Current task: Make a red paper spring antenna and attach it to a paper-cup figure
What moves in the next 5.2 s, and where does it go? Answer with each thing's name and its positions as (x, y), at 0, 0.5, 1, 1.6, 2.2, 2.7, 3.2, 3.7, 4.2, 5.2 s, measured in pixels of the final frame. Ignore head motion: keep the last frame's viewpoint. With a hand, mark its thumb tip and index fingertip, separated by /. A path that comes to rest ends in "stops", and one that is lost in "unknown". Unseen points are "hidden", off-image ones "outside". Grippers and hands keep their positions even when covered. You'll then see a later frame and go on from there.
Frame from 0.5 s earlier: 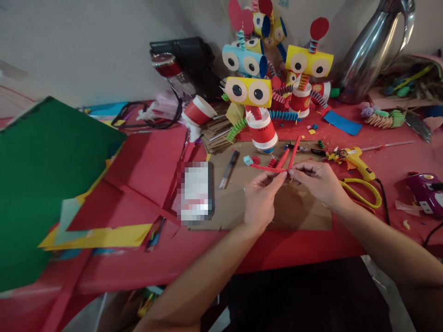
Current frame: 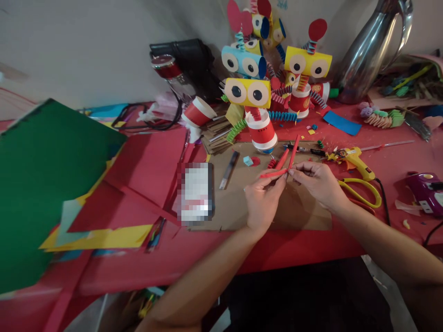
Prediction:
left hand: (287, 175)/(288, 173) (288, 175)/(281, 172) (294, 177)/(284, 173) (291, 173)/(283, 172) (288, 170)/(285, 171) (292, 176)/(285, 172) (292, 174)/(285, 173) (286, 175)/(277, 176) (289, 174)/(281, 175) (292, 174)/(285, 173)
right hand: (284, 172)/(287, 178) (284, 175)/(288, 183) (289, 177)/(289, 182) (287, 179)/(283, 180) (290, 177)/(285, 181) (287, 176)/(285, 181) (289, 175)/(285, 180) (284, 182)/(282, 173) (289, 175)/(283, 178) (289, 168)/(289, 175)

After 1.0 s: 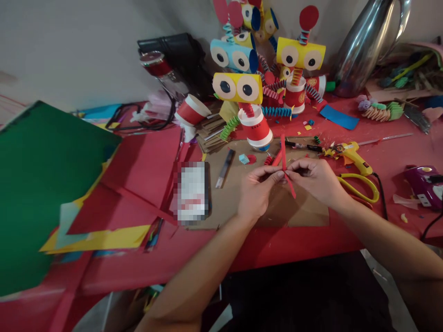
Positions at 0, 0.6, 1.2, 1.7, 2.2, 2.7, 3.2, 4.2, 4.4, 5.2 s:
folded red paper strips: (285, 172) (283, 169) (283, 169) (284, 170) (282, 169) (277, 165) (283, 170) stops
right hand: (284, 174)/(284, 179) (282, 176)/(279, 178) (285, 174)/(281, 178) (281, 173)/(281, 178) (284, 172)/(281, 177) (279, 179)/(277, 170) (284, 172)/(278, 176) (282, 165)/(284, 172) (279, 170)/(281, 172) (278, 172)/(281, 174)

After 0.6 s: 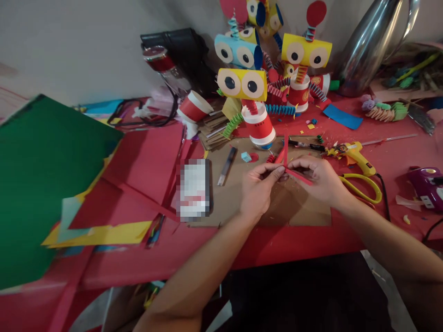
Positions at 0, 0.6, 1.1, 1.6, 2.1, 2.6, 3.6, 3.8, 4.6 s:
right hand: (285, 175)/(281, 176) (288, 173)/(284, 177) (285, 172)/(284, 177) (288, 170)/(283, 176) (282, 178)/(280, 168) (287, 170)/(281, 174) (286, 164)/(287, 171) (282, 169)/(283, 171) (282, 171)/(284, 172)

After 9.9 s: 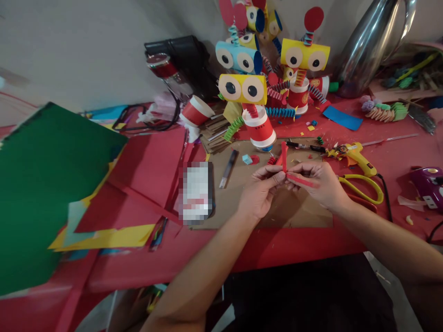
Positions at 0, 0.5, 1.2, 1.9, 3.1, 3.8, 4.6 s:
folded red paper strips: (287, 173) (283, 172) (286, 170) (280, 166) (287, 169) (289, 174) (284, 167)
right hand: (281, 178)/(283, 179) (281, 180)/(276, 177) (284, 174)/(284, 178) (283, 172)/(285, 168) (284, 174)/(288, 171) (284, 176)/(290, 174) (284, 172)/(277, 175)

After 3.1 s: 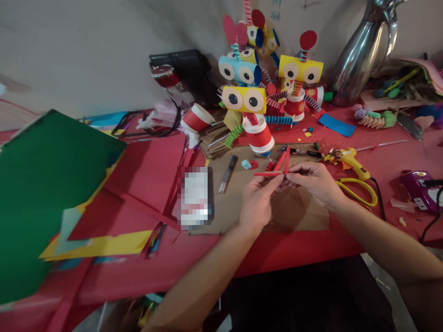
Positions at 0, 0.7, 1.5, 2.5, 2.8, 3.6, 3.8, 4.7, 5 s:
left hand: (288, 175)/(282, 173) (288, 178)/(278, 177) (285, 172)/(273, 173) (281, 174)/(276, 174) (282, 176)/(273, 176) (288, 177)/(280, 176) (289, 178)/(279, 177) (284, 174)/(278, 173) (285, 174)/(279, 173)
right hand: (282, 178)/(286, 176) (282, 180)/(288, 178) (282, 176)/(276, 179) (284, 174)/(288, 171) (281, 176)/(288, 170) (287, 175)/(287, 176) (287, 175)/(287, 176) (282, 179)/(281, 176) (281, 180)/(282, 176)

